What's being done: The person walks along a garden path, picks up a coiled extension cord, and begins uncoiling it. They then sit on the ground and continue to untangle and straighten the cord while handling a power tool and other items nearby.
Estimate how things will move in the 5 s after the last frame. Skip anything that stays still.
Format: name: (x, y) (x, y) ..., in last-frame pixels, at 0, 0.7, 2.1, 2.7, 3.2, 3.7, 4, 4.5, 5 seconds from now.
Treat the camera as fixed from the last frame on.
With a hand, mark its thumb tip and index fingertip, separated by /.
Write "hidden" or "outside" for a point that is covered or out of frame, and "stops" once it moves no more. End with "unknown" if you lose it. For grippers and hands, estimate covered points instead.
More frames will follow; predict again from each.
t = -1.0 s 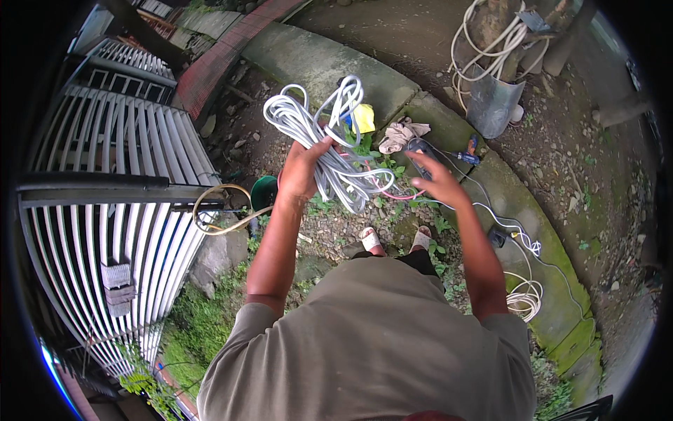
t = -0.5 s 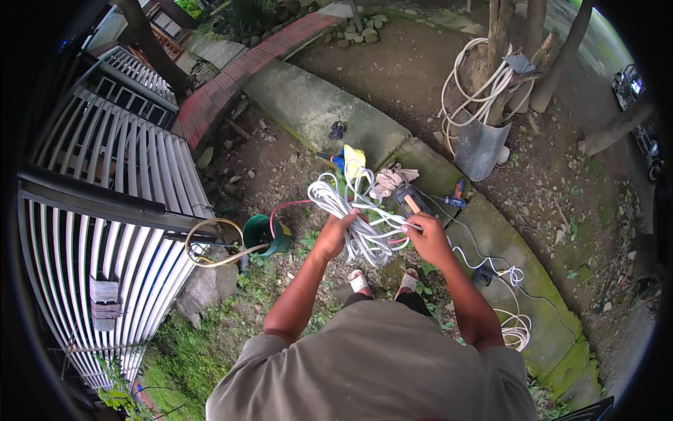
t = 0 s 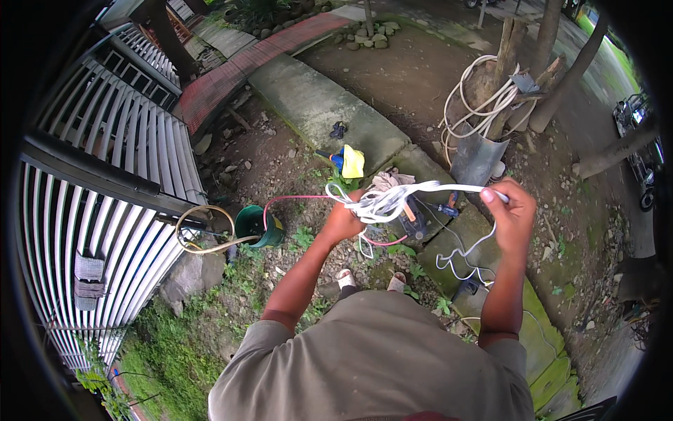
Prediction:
white extension cord: (381, 203) (332, 230) (291, 204) (338, 209) (359, 224) (390, 232) (447, 233) (400, 226) (399, 231)
left hand: (369, 216)/(368, 200) (322, 232)/(321, 226) (287, 190)/(289, 185) (316, 178)/(323, 170) (279, 177)/(283, 183) (363, 194)/(353, 183) (435, 252)/(437, 247) (251, 157)/(261, 160) (358, 202)/(357, 218)
right hand: (487, 193)/(487, 195) outside unknown

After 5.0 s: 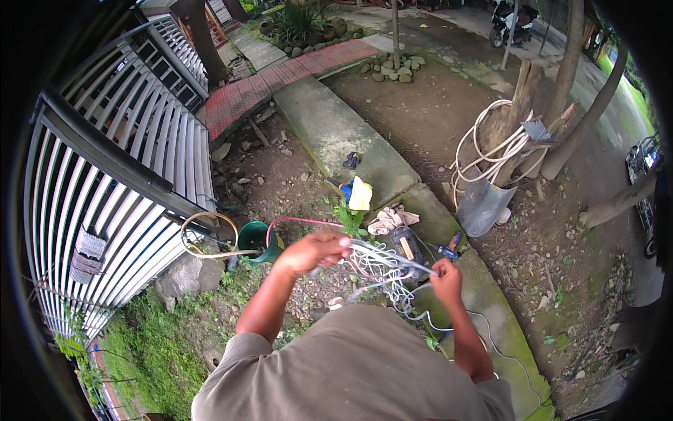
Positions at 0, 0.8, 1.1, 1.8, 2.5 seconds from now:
white extension cord: (384, 272) (392, 281) (385, 271) (362, 249) (306, 198)
left hand: (345, 241)/(344, 254) (375, 266)/(375, 282) (281, 242)/(283, 252) (337, 251)/(347, 253) (245, 194)/(251, 199)
right hand: (434, 272)/(435, 270) (403, 258)/(406, 246) (437, 270)/(439, 266) (354, 274)/(355, 267) (347, 225)/(352, 220)

